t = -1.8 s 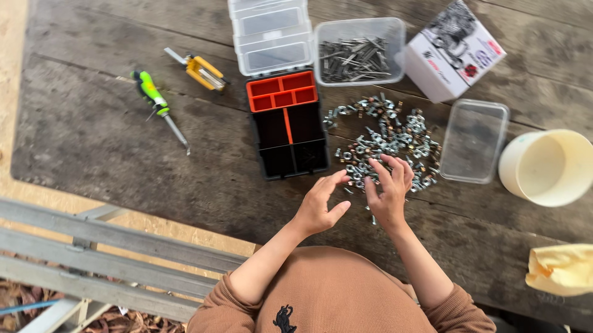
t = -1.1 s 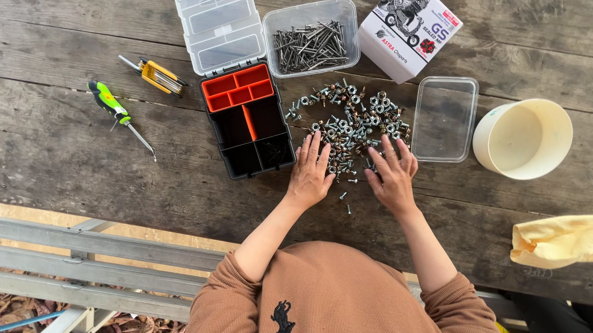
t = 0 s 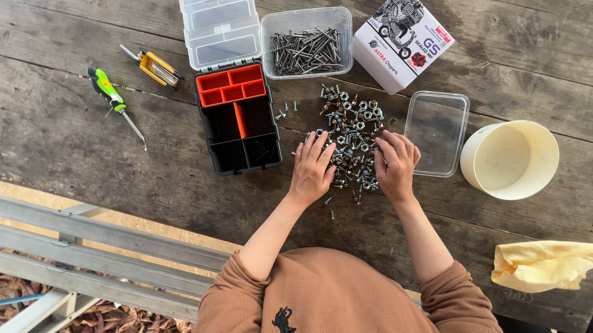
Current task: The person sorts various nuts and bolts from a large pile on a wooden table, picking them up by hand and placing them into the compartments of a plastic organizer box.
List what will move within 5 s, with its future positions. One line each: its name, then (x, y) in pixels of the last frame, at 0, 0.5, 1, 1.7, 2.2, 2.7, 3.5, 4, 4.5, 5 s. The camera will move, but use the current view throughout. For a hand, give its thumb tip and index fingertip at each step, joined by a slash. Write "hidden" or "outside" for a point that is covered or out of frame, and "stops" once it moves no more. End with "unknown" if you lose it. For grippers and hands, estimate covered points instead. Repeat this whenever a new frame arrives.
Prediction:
small dark bolt: hidden hidden hidden (247, 154) (241, 159) (222, 162) hidden hidden hidden hidden
left hand: (334, 167)/(333, 144) (326, 184)/(326, 160) (281, 194)/(282, 180) (235, 168)/(234, 149) (232, 162)/(232, 157) (218, 164)/(215, 158) (218, 160)/(210, 146) (234, 163)/(228, 152) (298, 179)/(303, 172) (315, 175)/(312, 157)
right hand: (376, 151)/(378, 138) (366, 139)/(367, 128) (363, 139)/(365, 130) (262, 157)/(262, 147) (252, 161)/(251, 155) (232, 165)/(226, 157) (257, 152)/(251, 145) (307, 143)/(301, 136) (331, 162)/(330, 156) (320, 154)/(325, 150)

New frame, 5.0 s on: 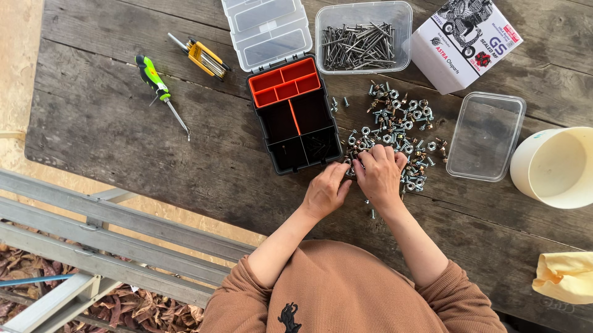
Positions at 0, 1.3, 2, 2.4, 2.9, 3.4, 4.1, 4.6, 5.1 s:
small brass screw: hidden hidden (311, 163) (282, 163) hidden hidden hidden hidden hidden
small brass screw: hidden hidden hidden hidden hidden hidden (345, 147) (308, 150) (266, 155)
left hand: (349, 182)/(347, 164) (353, 189)/(347, 153) (319, 207)/(307, 163) (288, 200)/(276, 162) (277, 197)/(273, 166) (327, 205)/(331, 178) (334, 195)/(336, 171) (307, 196)/(308, 180) (267, 180)/(260, 154)
right hand: (355, 161)/(360, 157) (359, 161)/(361, 157) (319, 167)/(316, 160) (289, 165)/(288, 161) (293, 161)/(290, 155) (349, 157)/(351, 151) (345, 152)/(348, 145) (312, 157)/(314, 150) (273, 161)/(271, 152)

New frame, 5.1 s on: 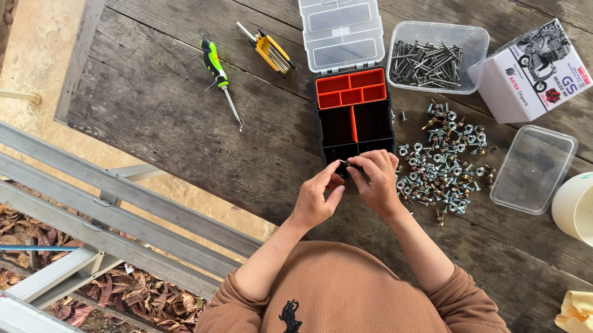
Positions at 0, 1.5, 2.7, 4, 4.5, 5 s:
left hand: (342, 187)/(339, 161) (418, 207)/(406, 169) (406, 206)/(399, 168) (437, 206)/(434, 170) (436, 195)/(437, 182) (402, 196)/(402, 194)
right hand: (349, 169)/(351, 160) (420, 182)/(427, 175) (408, 178)/(413, 170) (447, 183)/(450, 177) (444, 187)/(445, 180) (413, 196)/(417, 190)

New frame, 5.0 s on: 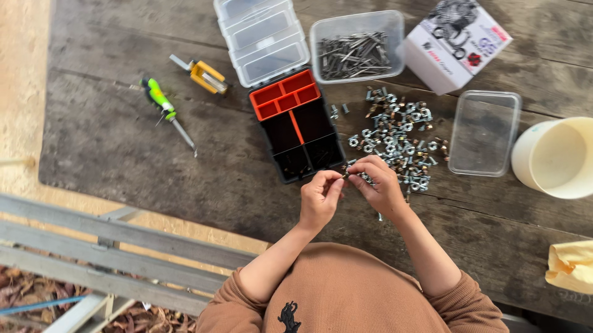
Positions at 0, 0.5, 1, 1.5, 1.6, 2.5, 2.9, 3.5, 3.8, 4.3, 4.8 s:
small brass screw: (345, 175) (290, 176) (281, 176) hidden hidden hidden hidden hidden hidden hidden hidden
small brass screw: hidden hidden hidden hidden hidden (387, 160) (353, 171) (287, 176) (283, 174) hidden hidden
left hand: (341, 180)/(341, 178) (283, 178)/(287, 179) (276, 174)/(278, 177) (336, 188)/(335, 183) (353, 195)/(351, 184) (386, 167)/(381, 161) (350, 178)/(349, 177) (289, 180)/(291, 177) (279, 176)/(279, 172) (290, 175)/(287, 173) (365, 193)/(368, 176)
right hand: (350, 178)/(352, 171) (302, 178)/(297, 173) (289, 176)/(287, 169) (368, 162)/(367, 154) (378, 163)/(378, 155) (389, 164)/(393, 157) (360, 176)/(356, 169) (296, 180)/(291, 175) (292, 179)/(287, 172) (305, 178)/(303, 173) (379, 167)/(379, 162)

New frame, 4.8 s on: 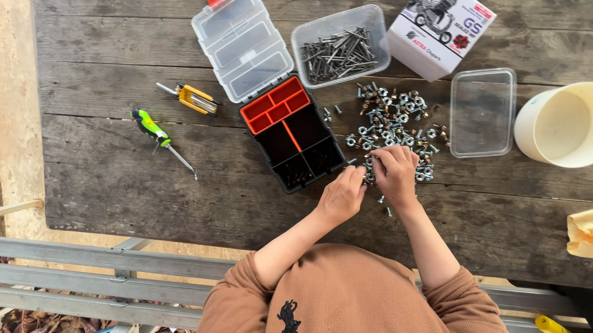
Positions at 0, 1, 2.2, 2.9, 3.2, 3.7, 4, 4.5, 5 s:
small brass screw: hidden (375, 155) (282, 177) hidden hidden hidden hidden hidden hidden
small silver bolt: hidden hidden hidden hidden hidden hidden hidden (403, 137) (388, 151)
left hand: (364, 188)/(364, 170) (374, 158)/(368, 156) (279, 186)/(279, 177) (307, 192)/(307, 180) (354, 191)/(353, 175) (375, 177)/(376, 160) (376, 171)/(375, 153) (378, 168)/(375, 152) (390, 155)/(387, 148)
right hand: (374, 159)/(373, 154) (379, 160)/(379, 149) (289, 176)/(286, 171) (319, 172)/(316, 167) (371, 164)/(370, 160) (403, 157)/(403, 148) (397, 146)/(398, 137) (405, 139)/(405, 133) (393, 153)/(389, 149)

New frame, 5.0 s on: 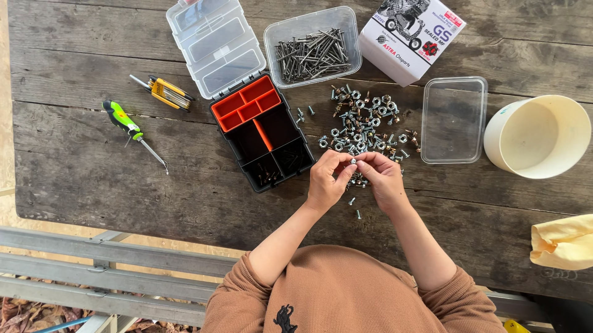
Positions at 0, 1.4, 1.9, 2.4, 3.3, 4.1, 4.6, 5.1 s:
small silver bolt: (354, 161) (351, 163) (361, 165) (377, 150) hidden hidden hidden hidden
left hand: (354, 166)/(352, 158) (351, 168)/(347, 161) (355, 172)/(351, 166) (354, 164)/(351, 156) (326, 183)/(324, 170) (332, 189)/(332, 179) (327, 185)/(324, 179) (294, 193)/(291, 175)
right hand: (360, 163)/(357, 159) (355, 166)/(353, 157) (363, 169)/(364, 157) (380, 155)/(379, 147) (349, 150)/(347, 145) (355, 168)/(352, 165) (335, 174)/(335, 169) (311, 172)/(307, 171)

